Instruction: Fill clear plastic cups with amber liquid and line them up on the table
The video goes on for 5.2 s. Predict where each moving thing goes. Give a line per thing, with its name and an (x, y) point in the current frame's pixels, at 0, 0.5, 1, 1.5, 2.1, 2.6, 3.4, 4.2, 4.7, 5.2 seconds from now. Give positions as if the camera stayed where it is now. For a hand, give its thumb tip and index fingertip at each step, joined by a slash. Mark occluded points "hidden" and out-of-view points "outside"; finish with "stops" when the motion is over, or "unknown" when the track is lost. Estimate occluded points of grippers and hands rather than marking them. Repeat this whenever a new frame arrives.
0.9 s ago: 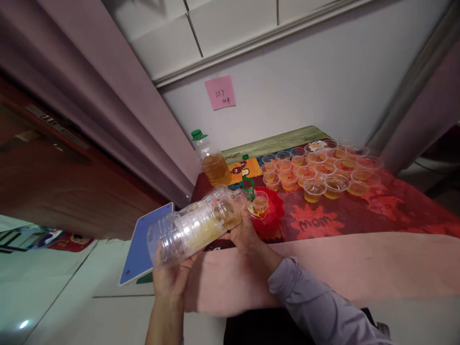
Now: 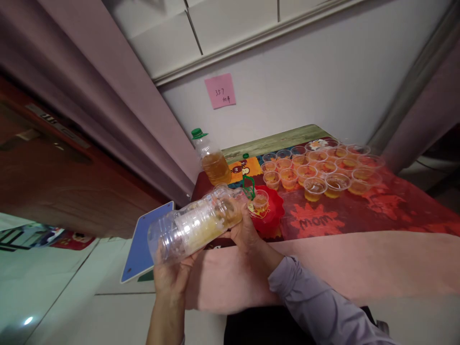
open clear plastic bottle with green handle: (200, 223) (200, 223) (195, 230) (193, 240) (202, 224) (202, 220) (198, 220) stops
clear plastic cup: (259, 202) (259, 202) (259, 202) (259, 202) (259, 202) (259, 201) (292, 188) (294, 191) stops
clear plastic cup: hidden hidden hidden hidden hidden hidden (221, 193) (221, 193) (221, 188) (222, 182)
left hand: (164, 235)/(175, 230) (164, 235)/(175, 230) (164, 244)/(175, 233) (165, 263)/(170, 243) (183, 248)/(198, 232) (174, 246)/(196, 229) (173, 245)/(191, 229) (172, 247)/(191, 232) (177, 248)/(191, 236) (176, 248)/(192, 236)
right hand: (244, 202)/(225, 199) (244, 202)/(226, 199) (239, 207)/(223, 201) (223, 224)/(218, 207) (215, 222)/(219, 198) (255, 205)/(260, 184) (287, 192)/(291, 171) (246, 190)/(245, 189) unknown

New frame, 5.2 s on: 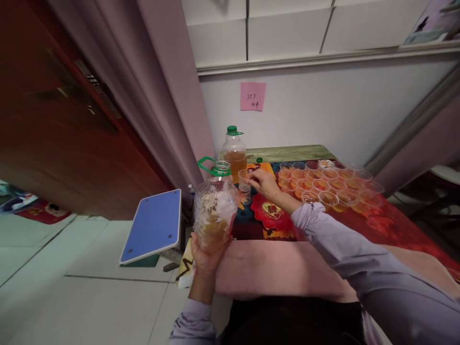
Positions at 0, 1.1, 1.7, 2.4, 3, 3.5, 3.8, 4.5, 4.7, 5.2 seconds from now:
open clear plastic bottle with green handle: (215, 209) (221, 215) (226, 223) (236, 212) stops
clear plastic cup: (245, 178) (276, 201) stops
left hand: (193, 232)/(209, 223) (193, 235)/(203, 227) (205, 235)/(197, 223) (217, 216)/(203, 211) (219, 212)/(202, 206) (221, 212)/(205, 206) (222, 212)/(206, 210) (220, 212)/(202, 208) stops
right hand: (248, 182)/(248, 183) (267, 208)/(262, 199) (260, 213)/(253, 205) (267, 209)/(258, 202) (269, 208)/(259, 199) stops

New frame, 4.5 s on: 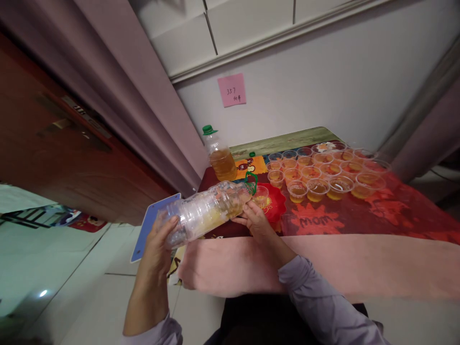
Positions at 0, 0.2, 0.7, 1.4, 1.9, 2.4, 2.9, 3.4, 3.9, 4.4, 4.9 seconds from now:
open clear plastic bottle with green handle: (207, 211) (207, 211) (207, 211) (207, 210) (207, 211) (207, 211) (207, 211) (207, 211) (207, 211) (209, 212) (199, 205)
left hand: (181, 216)/(174, 212) (180, 216)/(174, 212) (181, 216)/(173, 212) (179, 216)/(171, 212) (179, 216)/(172, 210) (180, 216)/(172, 210) (179, 215)/(172, 210) (179, 214)/(172, 211) (179, 215)/(171, 210) (182, 221)/(184, 216) (181, 228)/(200, 217)
right hand: (243, 205)/(238, 197) (243, 205)/(238, 197) (243, 205)/(238, 197) (243, 204)/(238, 198) (243, 204)/(238, 199) (243, 204)/(238, 198) (244, 204)/(238, 199) (244, 204)/(238, 199) (243, 205)/(239, 199) (241, 203)/(239, 194) (254, 196)/(258, 179)

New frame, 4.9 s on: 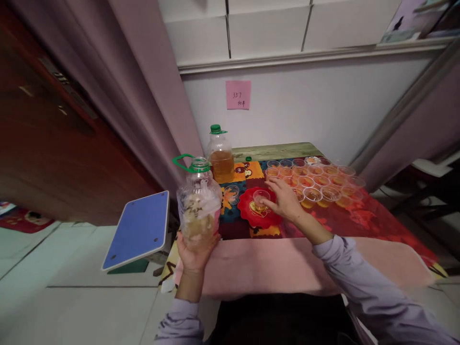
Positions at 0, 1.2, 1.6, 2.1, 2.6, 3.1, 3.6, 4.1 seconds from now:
open clear plastic bottle with green handle: (199, 205) (197, 204) (199, 205) (203, 208) (206, 208) (205, 210) (201, 214) (207, 213)
clear plastic cup: (262, 200) (310, 210) (298, 202) (311, 212) stops
clear plastic cup: (230, 196) (230, 196) (230, 196) (232, 197) (257, 200) (259, 204) stops
left hand: (179, 229)/(199, 218) (178, 229)/(197, 218) (179, 229)/(200, 220) (181, 232)/(200, 223) (182, 233)/(199, 223) (173, 227)/(180, 221) (172, 223)/(165, 213) (182, 219)/(170, 211)
right hand: (259, 199)/(262, 183) (305, 213)/(313, 203) (290, 204)/(296, 190) (231, 199)/(230, 198) (259, 203)/(256, 205) (263, 212)/(262, 200) (275, 227)/(273, 226) (273, 223)/(269, 221)

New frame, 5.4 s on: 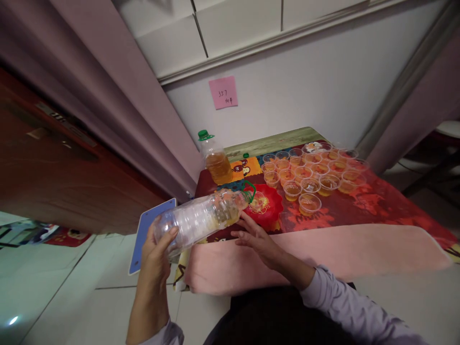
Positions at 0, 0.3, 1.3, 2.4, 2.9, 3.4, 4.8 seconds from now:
open clear plastic bottle with green handle: (202, 218) (201, 217) (201, 216) (201, 214) (202, 211) (204, 205) (214, 188)
left hand: (178, 226)/(165, 214) (177, 224)/(166, 212) (178, 218)/(165, 206) (178, 217)/(162, 202) (182, 212)/(166, 200) (185, 204)/(163, 187) (212, 195)/(183, 152)
right hand: (236, 233)/(236, 209) (236, 233)/(236, 209) (235, 233)/(235, 210) (235, 232)/(237, 211) (236, 230)/(237, 210) (236, 228)/(237, 209) (239, 224)/(237, 208)

